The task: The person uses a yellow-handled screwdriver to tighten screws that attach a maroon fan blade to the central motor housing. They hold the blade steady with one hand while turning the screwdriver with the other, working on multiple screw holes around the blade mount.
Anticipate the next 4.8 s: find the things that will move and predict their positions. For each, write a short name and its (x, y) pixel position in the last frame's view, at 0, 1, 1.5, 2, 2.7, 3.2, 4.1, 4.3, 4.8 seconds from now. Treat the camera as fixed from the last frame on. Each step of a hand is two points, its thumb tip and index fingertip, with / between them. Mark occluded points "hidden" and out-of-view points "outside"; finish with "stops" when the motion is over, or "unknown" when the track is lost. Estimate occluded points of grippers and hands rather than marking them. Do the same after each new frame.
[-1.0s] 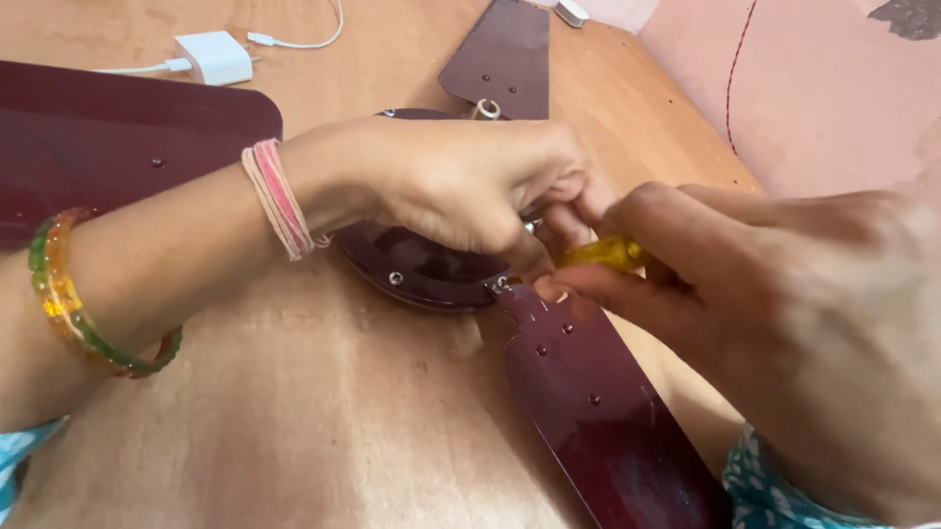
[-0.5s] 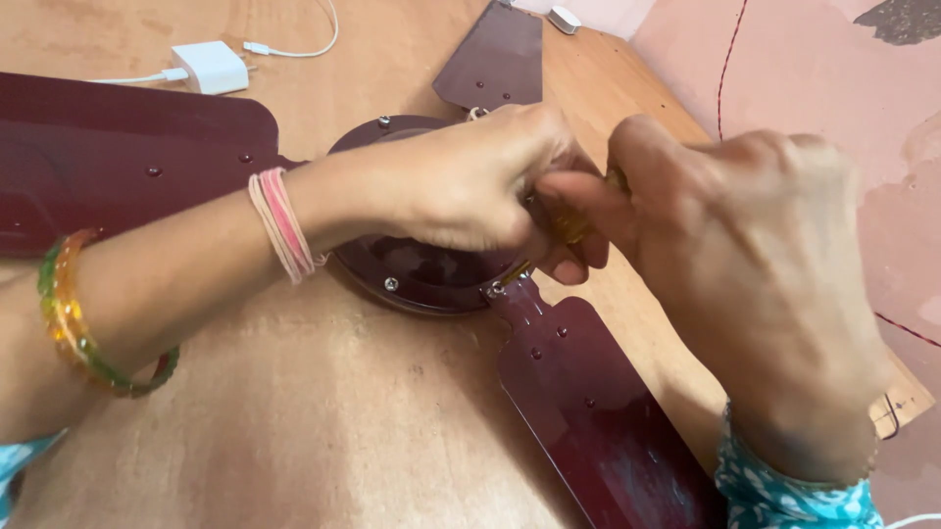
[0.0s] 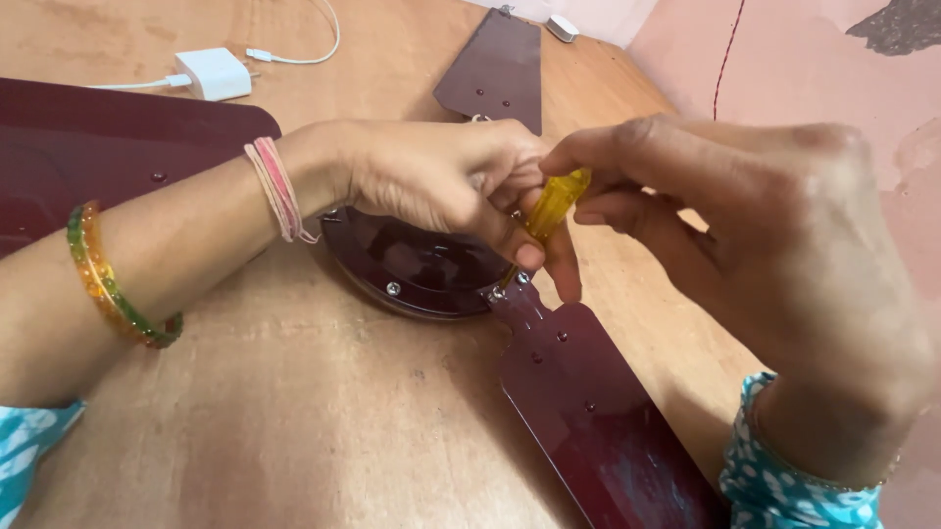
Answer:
yellow-handled screwdriver: (545, 215) (566, 219) (575, 224) (557, 219) (566, 221) (564, 219) (540, 196) (552, 213) (564, 231)
left hand: (538, 268)/(571, 251) (587, 275)/(565, 210) (547, 240)/(583, 215) (563, 283)/(581, 238) (539, 260)/(572, 248) (587, 267)/(542, 223) (530, 233)/(560, 213) (475, 217)/(567, 226) (557, 290)/(562, 243)
right hand: (581, 199)/(570, 149) (567, 169)/(655, 196) (599, 205)/(582, 171) (570, 194)/(629, 187) (580, 219)/(571, 184) (572, 195)/(622, 183) (600, 184)/(570, 132) (583, 189)/(571, 137) (541, 169)/(610, 182)

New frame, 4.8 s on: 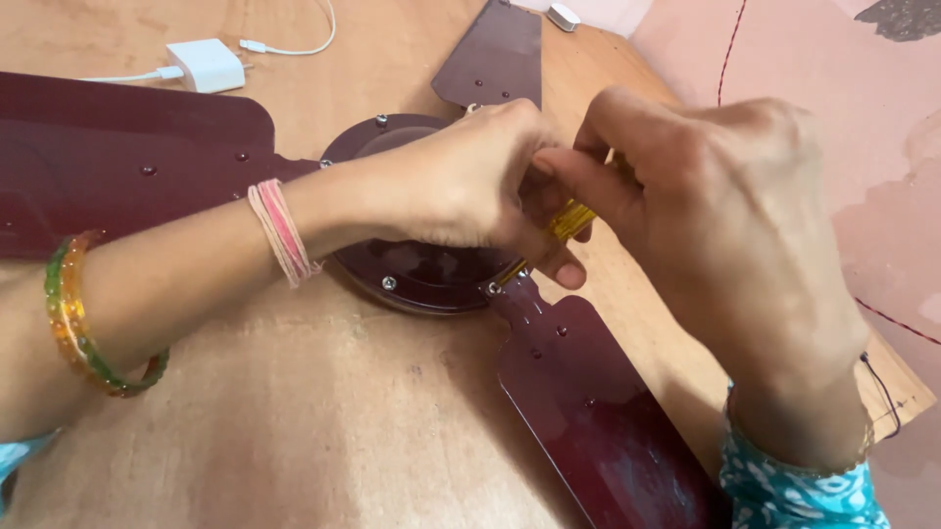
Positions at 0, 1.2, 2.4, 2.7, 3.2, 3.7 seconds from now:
left hand: (561, 283)/(565, 235) (541, 265)/(575, 244) (507, 217)/(545, 213) (531, 243)/(562, 233) (523, 243)/(571, 232) (529, 270)/(580, 231)
right hand: (546, 157)/(618, 170) (549, 168)/(621, 198) (572, 186)/(571, 151) (592, 175)/(592, 142) (542, 175)/(579, 165) (544, 170)/(602, 178)

